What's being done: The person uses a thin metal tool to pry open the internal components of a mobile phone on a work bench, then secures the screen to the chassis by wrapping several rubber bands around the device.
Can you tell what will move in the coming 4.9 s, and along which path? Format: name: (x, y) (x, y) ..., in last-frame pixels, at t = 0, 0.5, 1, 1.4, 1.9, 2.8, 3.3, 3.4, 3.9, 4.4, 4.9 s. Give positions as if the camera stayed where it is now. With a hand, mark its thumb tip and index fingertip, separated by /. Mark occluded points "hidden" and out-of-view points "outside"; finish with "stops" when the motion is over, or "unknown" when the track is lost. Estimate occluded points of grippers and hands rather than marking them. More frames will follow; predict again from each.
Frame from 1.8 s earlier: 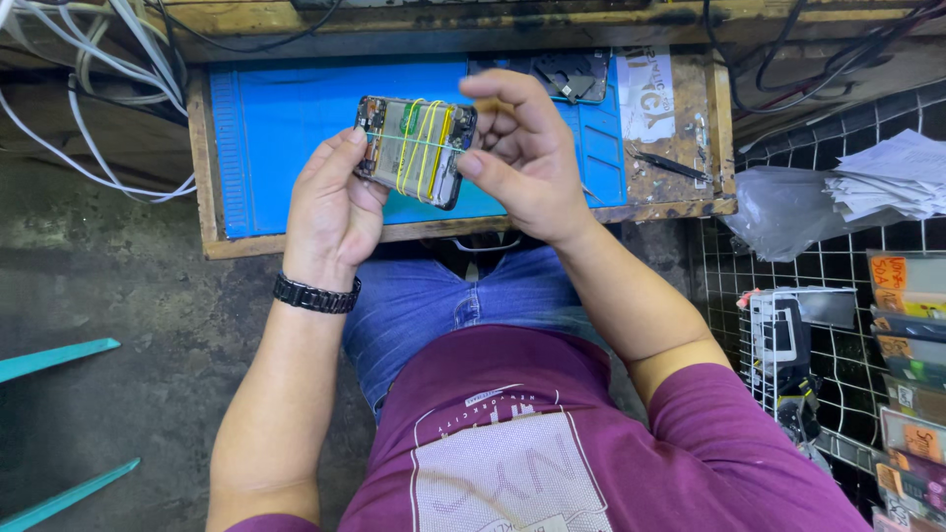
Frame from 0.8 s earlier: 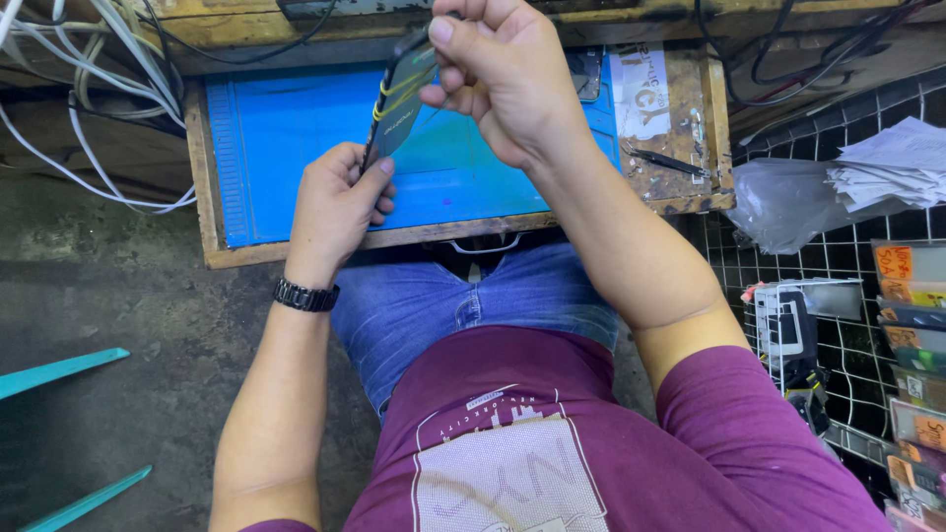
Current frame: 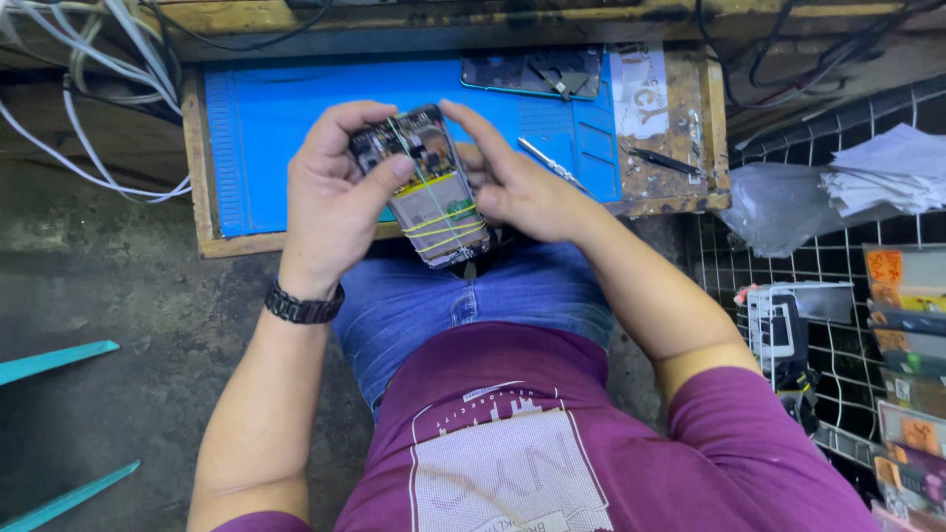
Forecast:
opened smartphone wrapped with yellow bands: (421, 186) (452, 225) (456, 226) (316, 101) (343, 100) (355, 78) (346, 70) (349, 74) (345, 72) (374, 84) (370, 72)
green rubber band: (423, 185) (443, 125) (440, 124) (363, 136) (424, 113) (450, 79) (443, 56) (445, 63) (456, 60) (497, 71) (467, 70)
left hand: (410, 165)/(390, 115) (453, 217)/(436, 164) (448, 221)/(431, 171) (262, 60)/(221, 15) (271, 82)/(254, 59) (284, 88)/(259, 73) (277, 89)/(245, 72) (279, 91)/(241, 71) (270, 86)/(257, 66) (301, 94)/(294, 77) (302, 85)/(267, 65)
right hand: (482, 196)/(445, 108) outside outside (461, 250)/(442, 202) (608, 157)/(570, 148) (640, 74)/(587, 24) (646, 48)/(565, 1) (634, 44)/outside (673, 67)/(581, 22) (725, 51)/(662, 65) (639, 26)/outside

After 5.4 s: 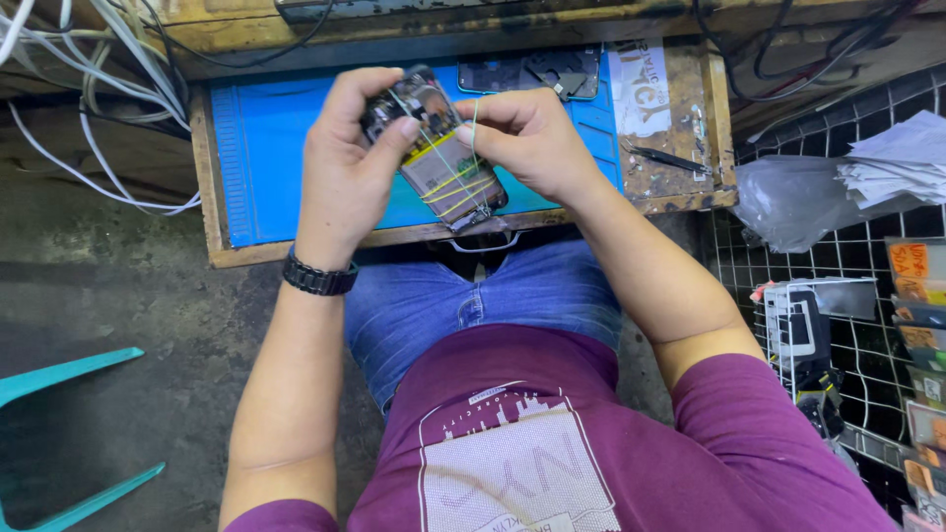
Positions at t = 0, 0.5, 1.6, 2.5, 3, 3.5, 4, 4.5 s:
opened smartphone wrapped with yellow bands: (433, 149) (455, 149) (460, 135) (432, 92) (444, 129) (445, 147) (437, 140) (424, 158)
green rubber band: (451, 152) (475, 112) (469, 117) (448, 134) (438, 142) (448, 158) (439, 146) (426, 163)
left hand: (414, 122)/(402, 78) (451, 129)/(458, 74) (458, 117)/(455, 62) (421, 83)/(373, 13) (388, 161)/(366, 65) (409, 185)/(426, 102) (409, 182)/(413, 90) (416, 185)/(408, 82)
right hand: (465, 133)/(450, 114) (466, 102)/(445, 86) (485, 126)/(468, 104) (451, 187)/(449, 92) (506, 109)/(441, 127) (496, 92)/(463, 114) (536, 130)/(533, 103) (550, 125)/(554, 98)

